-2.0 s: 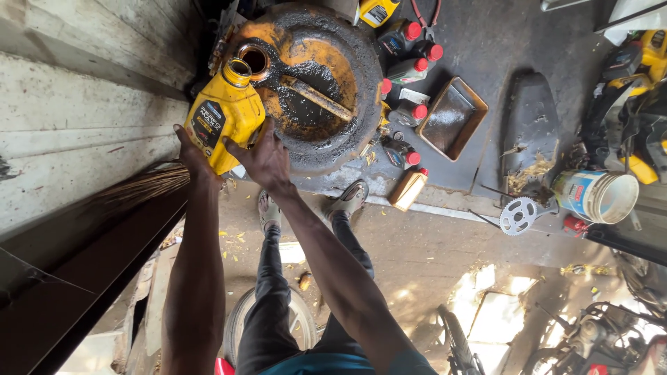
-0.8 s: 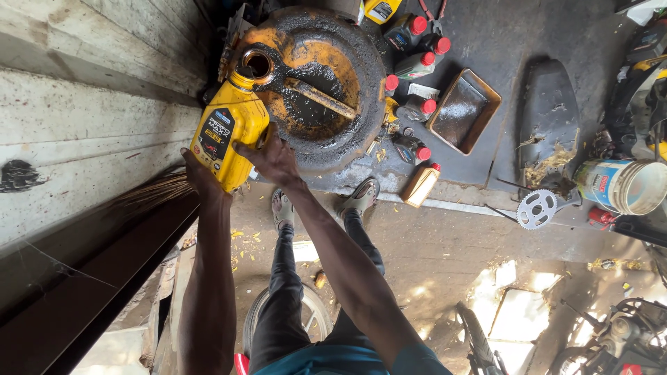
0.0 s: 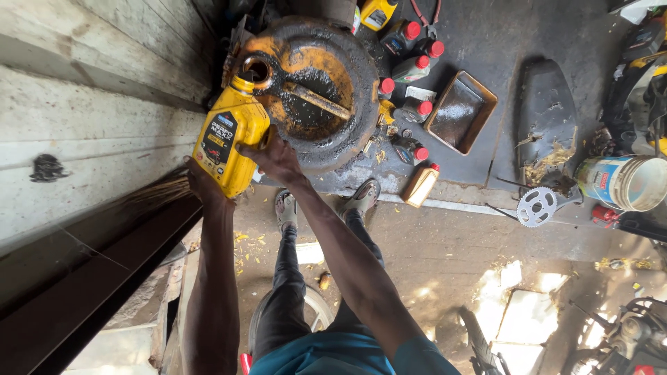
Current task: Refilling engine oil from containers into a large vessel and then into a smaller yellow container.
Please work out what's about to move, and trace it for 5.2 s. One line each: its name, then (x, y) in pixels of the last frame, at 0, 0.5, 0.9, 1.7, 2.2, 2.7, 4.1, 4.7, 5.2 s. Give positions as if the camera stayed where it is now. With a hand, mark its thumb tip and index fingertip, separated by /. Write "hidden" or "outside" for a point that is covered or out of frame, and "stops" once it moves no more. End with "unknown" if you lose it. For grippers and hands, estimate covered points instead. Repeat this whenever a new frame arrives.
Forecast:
large yellow engine oil jug with black label: (232, 139) (230, 137) (228, 136) (222, 126) (226, 135) (232, 139) (239, 142) stops
left hand: (185, 158)/(200, 154) (183, 158)/(198, 154) (182, 158)/(195, 155) (177, 151)/(189, 154) (188, 160)/(198, 158) (193, 166)/(204, 162) (199, 170)/(209, 173) stops
right hand: (237, 146)/(262, 136) (236, 144)/(261, 136) (234, 141)/(255, 134) (229, 129)/(250, 122) (233, 135)/(252, 128) (238, 139)/(259, 132) (249, 142)/(263, 134) stops

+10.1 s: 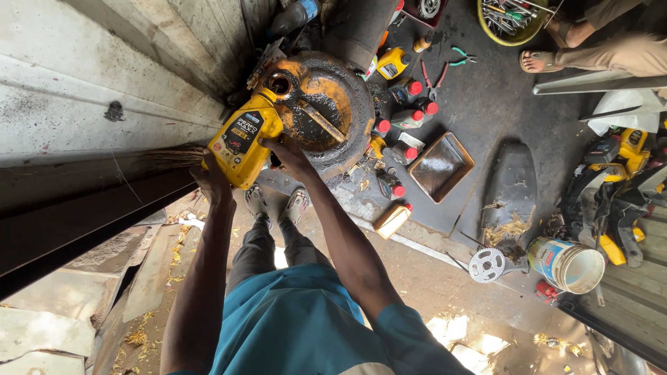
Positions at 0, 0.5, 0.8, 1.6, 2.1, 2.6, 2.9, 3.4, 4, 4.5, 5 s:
large yellow engine oil jug with black label: (245, 139) (246, 139) (246, 139) (247, 137) (246, 135) (246, 133) (245, 130) (248, 123) (256, 112) (269, 100) (285, 84)
left hand: (206, 151)/(208, 161) (206, 151)/(207, 160) (207, 151)/(208, 159) (209, 146)/(204, 160) (208, 143)/(203, 158) (210, 141)/(198, 154) (217, 138)/(204, 151) (241, 136)/(201, 127) (258, 120)/(212, 105) (279, 105)/(243, 74) (293, 99)/(262, 63)
right hand: (261, 139)/(265, 143) (261, 137)/(264, 143) (261, 138)/(266, 142) (263, 135)/(266, 142) (263, 134)/(265, 142) (265, 132)/(266, 137) (266, 130)/(265, 139) (271, 122)/(265, 135) (280, 116)/(273, 131) (290, 116)/(266, 132) (309, 131)/(301, 135)

